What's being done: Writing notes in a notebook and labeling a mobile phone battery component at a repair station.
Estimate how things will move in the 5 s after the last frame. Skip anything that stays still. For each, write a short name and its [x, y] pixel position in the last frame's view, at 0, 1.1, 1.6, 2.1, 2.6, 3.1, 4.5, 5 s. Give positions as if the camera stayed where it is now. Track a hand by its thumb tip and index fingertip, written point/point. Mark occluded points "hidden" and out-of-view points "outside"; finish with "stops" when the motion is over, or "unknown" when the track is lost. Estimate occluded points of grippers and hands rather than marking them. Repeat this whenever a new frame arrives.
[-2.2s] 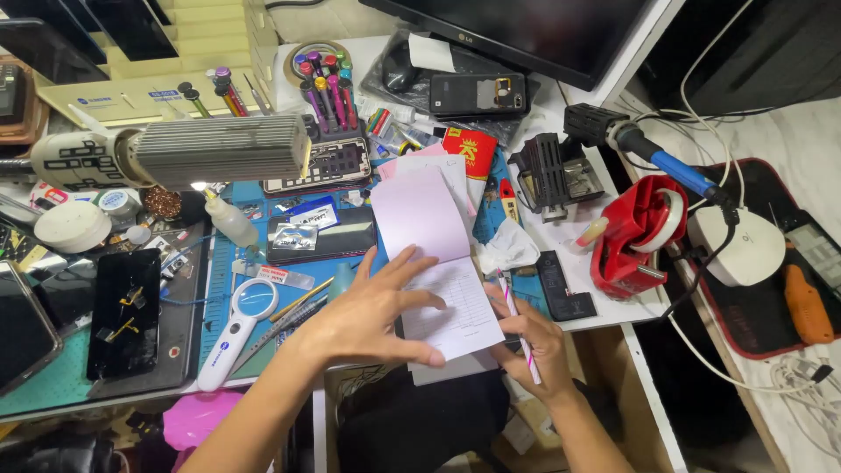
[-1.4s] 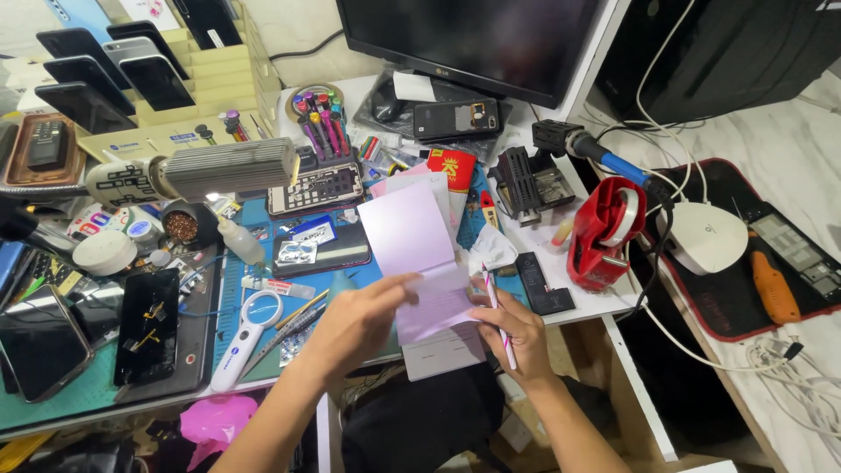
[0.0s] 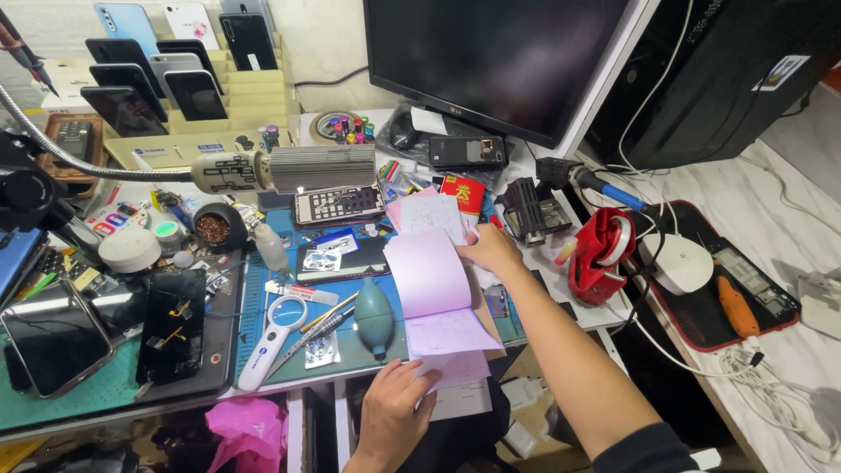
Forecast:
receipt pad with lilac and white pages: [438, 313] [438, 314] [441, 319] [439, 312] [444, 310] [448, 310] [447, 268] [444, 265]
yellow Nota Kontan booklet: [435, 221] [467, 232] [483, 263] [488, 234] [569, 282] [540, 334] [472, 335] [459, 330]
pink and white pen: [472, 233] [517, 222] [508, 231] [539, 189] [622, 266] [587, 295] hidden hidden
left hand: [430, 388]/[435, 374] [422, 375]/[431, 359] [422, 375]/[430, 365] [420, 375]/[429, 362] [420, 359]/[425, 340] [426, 271]/[427, 266] [430, 284]/[442, 277] [428, 290]/[439, 279]
right hand: [456, 251]/[471, 248] [505, 225]/[503, 237] [505, 241]/[506, 222] [511, 199]/[513, 204] [594, 250]/[589, 239] [553, 296]/[548, 274] [477, 305]/[475, 290] [474, 310]/[478, 300]

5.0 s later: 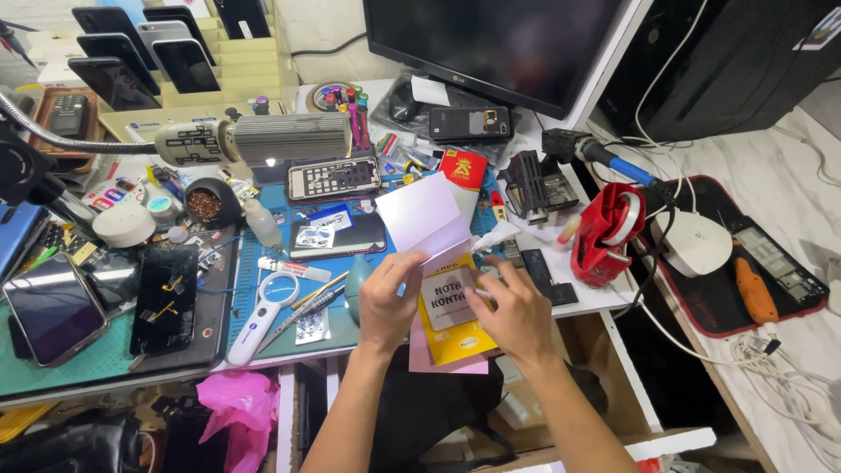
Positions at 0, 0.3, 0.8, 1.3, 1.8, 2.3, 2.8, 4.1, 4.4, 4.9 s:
receipt pad with lilac and white pages: [434, 242] [436, 245] [432, 239] [436, 243] [437, 245] [441, 237] [431, 232] [448, 258] stops
yellow Nota Kontan booklet: [453, 309] [455, 303] [448, 311] [453, 315] [451, 314] [451, 317] [440, 307] [471, 341] [477, 341] [484, 341]
pink and white pen: hidden hidden [448, 339] [478, 325] [466, 320] [455, 314] [444, 308] hidden hidden hidden
left hand: [418, 267]/[428, 255] [419, 252]/[426, 245] [413, 255]/[423, 249] [418, 251]/[432, 242] [427, 263]/[439, 258] [443, 263]/[449, 256] [439, 261]/[448, 253] [455, 326]/[463, 320] stops
right hand: [465, 289]/[471, 278] [416, 395]/[400, 334] [418, 371]/[430, 317] [467, 375]/[459, 303] [454, 328]/[456, 294] [450, 298]/[437, 278] [449, 308]/[439, 286] [453, 309]/[456, 291] [467, 320]/[472, 291] [469, 318]/[475, 291]

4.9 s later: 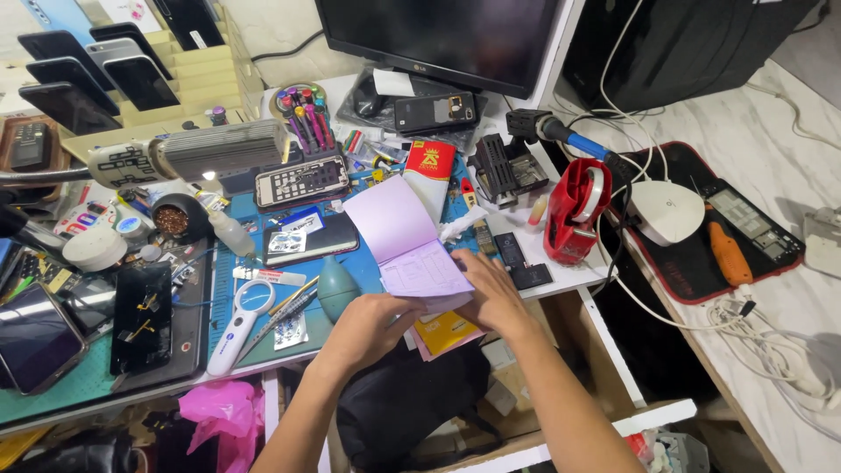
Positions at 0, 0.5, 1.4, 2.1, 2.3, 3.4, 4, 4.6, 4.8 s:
receipt pad with lilac and white pages: [409, 252] [399, 240] [390, 239] [391, 252] [398, 256] [409, 248] stops
yellow Nota Kontan booklet: [443, 330] [414, 307] [394, 312] [407, 324] [407, 324] [433, 320] [435, 332] [410, 343] [413, 342]
pink and white pen: hidden hidden hidden [484, 284] [486, 292] [479, 296] [463, 312] [447, 317] [446, 320]
left hand: [419, 315]/[428, 311] [396, 257]/[404, 253] [397, 261]/[408, 256] [402, 280]/[414, 274] [406, 291]/[418, 282] [406, 284]/[411, 264] [410, 310]/[413, 269] [414, 307]/[415, 260] [416, 308]/[414, 259]
right hand: [444, 306]/[449, 278] [456, 366]/[436, 288] [422, 338]/[419, 298] [452, 278]/[456, 271] [453, 290]/[453, 288] [457, 306]/[448, 303] [458, 353]/[454, 320] [438, 348]/[440, 322] [436, 350]/[425, 315]

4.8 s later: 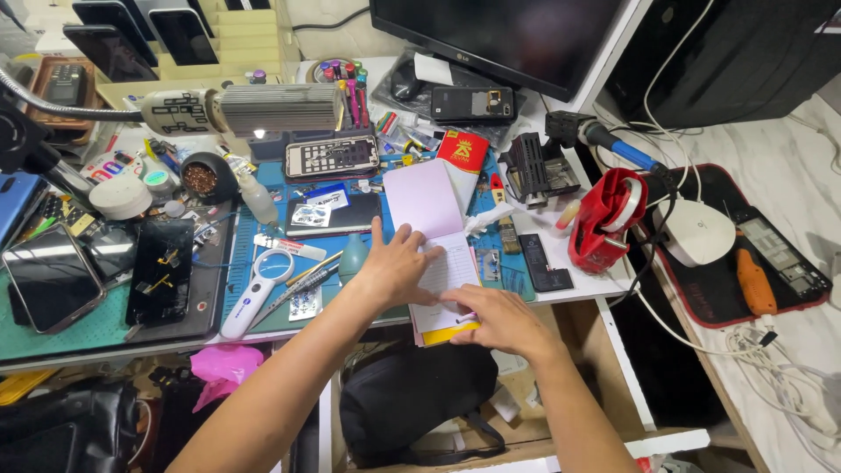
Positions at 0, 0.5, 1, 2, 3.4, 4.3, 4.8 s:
yellow Nota Kontan booklet: [445, 334] [462, 329] [472, 321] [463, 328] [449, 332] [459, 323] [472, 329]
pink and white pen: [465, 317] [472, 309] [493, 285] [503, 284] [483, 280] [506, 278] [522, 275]
left hand: [437, 300]/[439, 251] [442, 324]/[439, 272] [446, 357]/[447, 305] [444, 347]/[450, 314] [430, 277]/[436, 248] [402, 299]/[439, 265] [404, 357]/[456, 278]
right hand: [453, 344]/[445, 309] [455, 349]/[446, 301] [492, 287]/[466, 276] [498, 286]/[509, 306] [471, 276]/[458, 263] [490, 262]/[476, 270] [509, 258]/[491, 261]

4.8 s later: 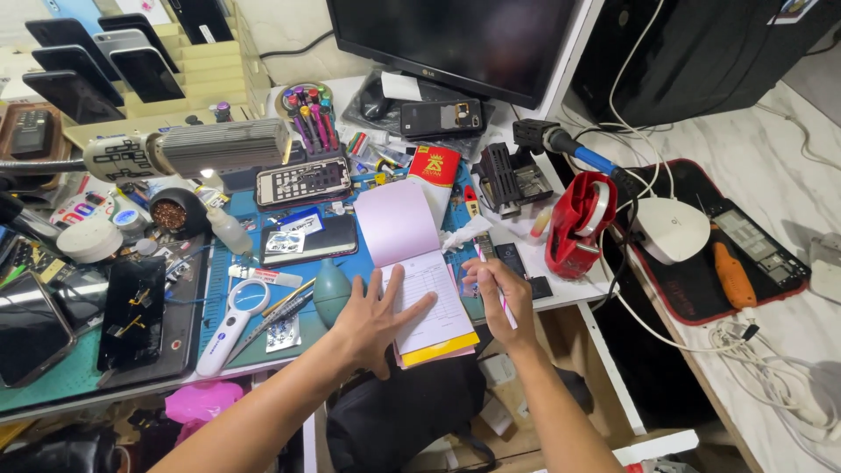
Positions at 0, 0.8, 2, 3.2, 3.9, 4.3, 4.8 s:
receipt pad with lilac and white pages: [410, 261] [410, 282] stops
yellow Nota Kontan booklet: [440, 349] [467, 355] [469, 367] [462, 370] stops
pink and white pen: [497, 286] [499, 286] [462, 292] [473, 293] [458, 289] [466, 292] [459, 299]
left hand: [386, 379]/[434, 294] [436, 367]/[444, 309] [424, 339]/[424, 308] [401, 312]/[404, 284] [423, 327]/[404, 285] [423, 334]/[402, 287] [424, 338]/[401, 288]
right hand: [481, 271]/[466, 275] [481, 272]/[465, 275] [435, 281]/[429, 275] [438, 284]/[439, 278] [425, 287]/[424, 280] [433, 293]/[437, 295] [423, 301]/[426, 300]

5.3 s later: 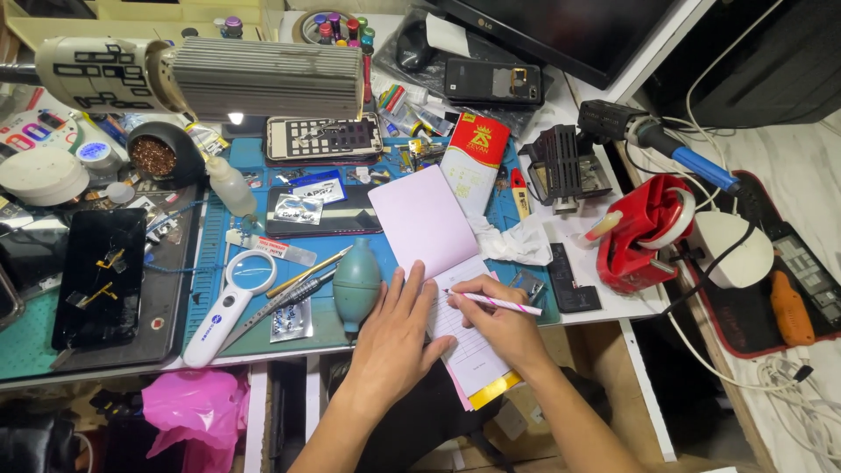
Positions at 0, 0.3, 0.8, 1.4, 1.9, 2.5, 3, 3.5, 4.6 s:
pink and white pen: [495, 301] [498, 304] [495, 304] [507, 305] [510, 289] [524, 287] [517, 292] stops
left hand: [451, 341]/[432, 282] [451, 341]/[431, 283] [451, 341]/[432, 283] [450, 340]/[432, 283] [436, 322]/[430, 286] stops
right hand: [451, 300]/[452, 296] [458, 303]/[457, 308] [455, 302]/[456, 309] [471, 287]/[470, 278] [470, 286]/[469, 284] [480, 283]/[481, 292] [476, 282]/[473, 287] stops

